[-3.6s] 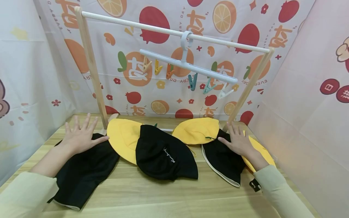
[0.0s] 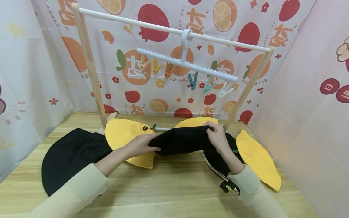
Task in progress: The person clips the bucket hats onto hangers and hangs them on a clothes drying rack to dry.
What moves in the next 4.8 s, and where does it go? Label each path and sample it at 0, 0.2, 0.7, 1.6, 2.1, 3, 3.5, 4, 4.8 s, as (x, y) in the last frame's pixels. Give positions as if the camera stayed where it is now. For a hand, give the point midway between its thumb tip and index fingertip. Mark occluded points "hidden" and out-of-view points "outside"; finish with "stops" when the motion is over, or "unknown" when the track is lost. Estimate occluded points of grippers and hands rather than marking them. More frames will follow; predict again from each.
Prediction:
black bucket hat with white lettering: (182, 140) (183, 140) (185, 139) (185, 130) (185, 128) (190, 128) (191, 128) (193, 128) (207, 134)
left hand: (151, 147) (155, 147) (159, 140) (161, 129) (162, 128) (166, 128) (167, 128) (169, 126) (189, 142)
right hand: (195, 129) (197, 127) (200, 123) (225, 88) (218, 89) (206, 87) (204, 87) (206, 92) (213, 93)

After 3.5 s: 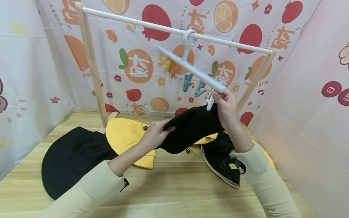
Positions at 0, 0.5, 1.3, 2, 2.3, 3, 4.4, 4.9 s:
black bucket hat with white lettering: (191, 127) (194, 128) (207, 133) (205, 132) stops
yellow bucket hat with green sprout: (129, 139) (129, 139) (129, 139) (129, 139) (129, 139) (129, 139) (138, 143) (137, 146)
left hand: (167, 127) (170, 126) (189, 142) (167, 140) (147, 130) (121, 129) (135, 129) (137, 131)
right hand: (205, 87) (206, 92) (213, 94) (216, 91) (213, 95) (213, 95) (148, 145) (142, 144)

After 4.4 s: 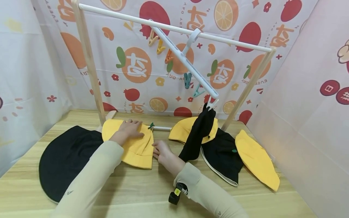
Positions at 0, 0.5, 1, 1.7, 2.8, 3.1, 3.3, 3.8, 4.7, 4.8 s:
yellow bucket hat with green sprout: (133, 144) (132, 146) (141, 147) (148, 137) (148, 121) (161, 122) (168, 122) (171, 121) (177, 121) (178, 121)
left hand: (133, 128) (135, 131) (135, 123) (123, 127) (132, 115) (148, 117) (155, 116) (160, 115) (168, 116) (168, 114)
right hand: (145, 145) (140, 144) (150, 133) (161, 117) (197, 90) (197, 90) (196, 90) (195, 86) (193, 83) (193, 83)

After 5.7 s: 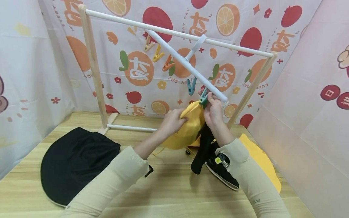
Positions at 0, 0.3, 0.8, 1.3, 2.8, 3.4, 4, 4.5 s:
yellow bucket hat with green sprout: (261, 159) (261, 159) (261, 159) (261, 159) hidden (258, 156) (263, 151) (248, 161)
left hand: (179, 118) (180, 117) (182, 123) (178, 128) (208, 182) (212, 182) (216, 165) (214, 156)
right hand: (200, 89) (200, 89) (202, 91) (200, 101) unknown

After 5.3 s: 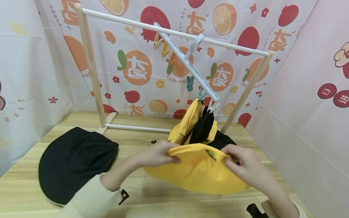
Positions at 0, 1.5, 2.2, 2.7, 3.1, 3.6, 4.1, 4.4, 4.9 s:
yellow bucket hat with green sprout: (197, 169) (144, 113) (167, 117) (171, 115) (174, 112) (176, 115) (180, 116) (188, 118) (193, 110)
light blue hanger with colored clips: (185, 61) (187, 61) (185, 62) (183, 62) (184, 62) (184, 62) (188, 64) (192, 65) (195, 68)
left hand: (172, 162) (125, 110) (148, 113) (154, 110) (159, 107) (165, 112) (168, 117) (176, 119) (177, 122)
right hand: (214, 159) (183, 75) (181, 75) (182, 74) (183, 75) (184, 77) (195, 75) (201, 74) (203, 72)

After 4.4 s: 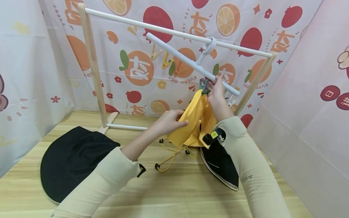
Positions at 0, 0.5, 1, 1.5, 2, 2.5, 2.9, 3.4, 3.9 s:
yellow bucket hat with green sprout: (190, 119) (196, 111) stops
plain black bucket hat: (76, 162) (76, 162) (76, 162) (76, 162) (76, 162) (89, 161) (90, 162) (89, 166) (121, 144)
left hand: (179, 120) (181, 123) (176, 125) (174, 130) (125, 127) (94, 134) (92, 137) (94, 135) (101, 119)
right hand: (204, 75) (206, 73) (205, 77) (208, 85) (161, 109) (116, 147) (100, 158) (102, 156) (130, 122)

